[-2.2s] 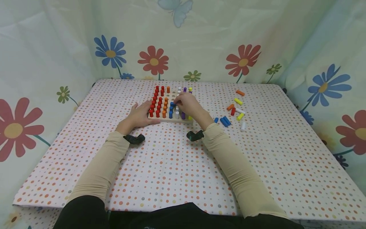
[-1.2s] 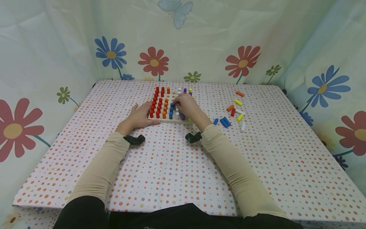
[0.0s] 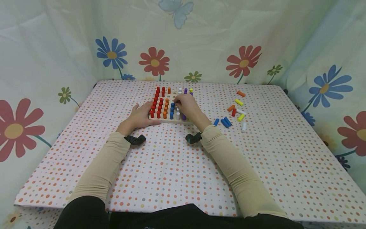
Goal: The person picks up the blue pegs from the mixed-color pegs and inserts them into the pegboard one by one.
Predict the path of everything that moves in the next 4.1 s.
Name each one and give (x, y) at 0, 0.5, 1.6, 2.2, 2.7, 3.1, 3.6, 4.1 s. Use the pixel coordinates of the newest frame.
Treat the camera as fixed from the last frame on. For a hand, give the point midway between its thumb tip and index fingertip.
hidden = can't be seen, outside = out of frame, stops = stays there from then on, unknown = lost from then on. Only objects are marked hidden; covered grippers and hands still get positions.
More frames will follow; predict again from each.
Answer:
right hand: (182, 103) (182, 102) (179, 99) (179, 98) (179, 97) (179, 99) (180, 100) (184, 96)

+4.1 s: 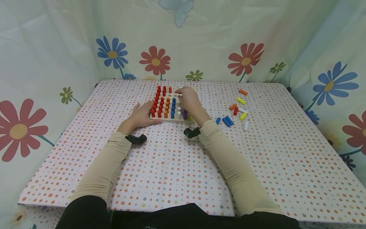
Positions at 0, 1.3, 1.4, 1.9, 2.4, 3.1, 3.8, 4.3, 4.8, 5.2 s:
blue peg: (218, 121) (218, 121) (218, 121) hidden hidden hidden (207, 106) (203, 99) (196, 90) (179, 92)
right hand: (185, 95) (223, 111) (225, 113) (226, 117) (218, 119) (215, 118) (213, 107) (209, 98) (200, 91) (184, 93)

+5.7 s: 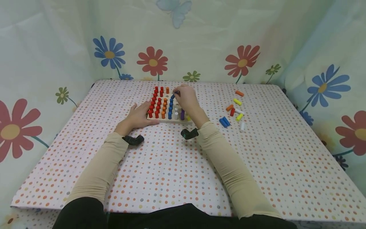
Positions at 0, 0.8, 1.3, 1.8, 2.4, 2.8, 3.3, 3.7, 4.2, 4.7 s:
right hand: (182, 93) (180, 95) (178, 96) (178, 94) (178, 94) (179, 96) (180, 100) (184, 93) (211, 99) (226, 112)

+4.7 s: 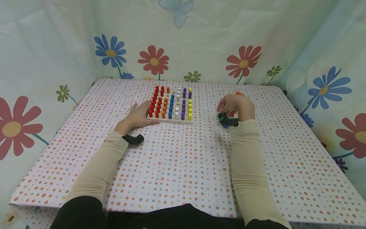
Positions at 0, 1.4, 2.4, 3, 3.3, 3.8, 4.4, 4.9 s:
blue peg: hidden hidden (200, 100) (185, 92) (179, 91) (175, 94) stops
right hand: (227, 112) (229, 119) (208, 98) (194, 91) (189, 90) (182, 91) (180, 92) (182, 90)

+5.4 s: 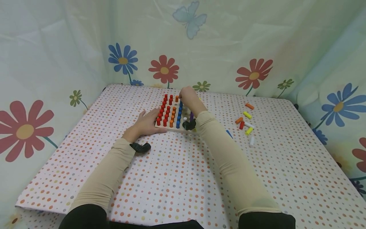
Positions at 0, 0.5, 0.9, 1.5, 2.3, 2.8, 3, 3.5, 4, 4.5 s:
blue peg: (229, 134) (229, 134) (229, 134) (229, 134) (229, 134) (229, 135) (228, 134) (223, 127) (217, 117) (213, 118)
right hand: (188, 98) (189, 100) (188, 101) (210, 106) (234, 132) (233, 133) (232, 131) (228, 125) (223, 119) (222, 116)

